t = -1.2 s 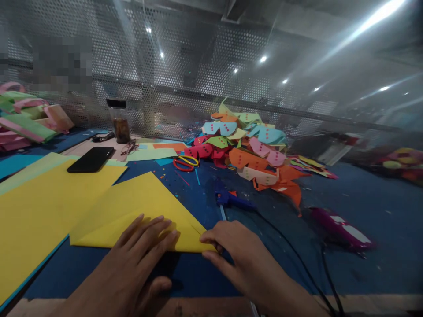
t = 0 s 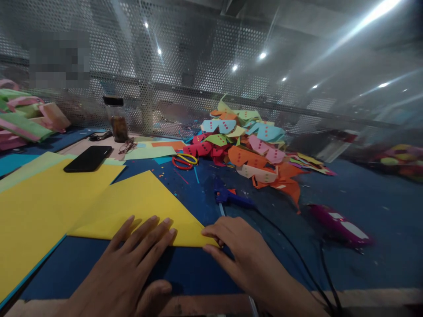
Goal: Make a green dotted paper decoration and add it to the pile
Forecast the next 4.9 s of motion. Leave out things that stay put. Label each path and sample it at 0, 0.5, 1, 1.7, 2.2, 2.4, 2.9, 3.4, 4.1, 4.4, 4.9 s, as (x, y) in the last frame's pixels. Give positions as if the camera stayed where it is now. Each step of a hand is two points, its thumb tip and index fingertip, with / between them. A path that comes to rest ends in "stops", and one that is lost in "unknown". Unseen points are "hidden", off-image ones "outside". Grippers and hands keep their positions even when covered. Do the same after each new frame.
left hand: (172, 283)/(179, 232) (171, 276)/(183, 230) (165, 275)/(179, 235) (163, 272)/(179, 237) (170, 274)/(182, 234) (170, 273)/(183, 234) (169, 272)/(182, 236) (170, 276)/(181, 236) (170, 272)/(175, 240) (169, 271)/(176, 243) (165, 282)/(174, 249)
right hand: (206, 246)/(202, 237) (208, 242)/(204, 236) (219, 235)/(214, 232) (219, 241)/(214, 239) (218, 242)/(214, 242) (218, 243)/(214, 244) (220, 244)/(215, 245) (189, 258)/(180, 248) (194, 256)/(180, 250) (192, 257)/(180, 251) (188, 259)/(179, 254)

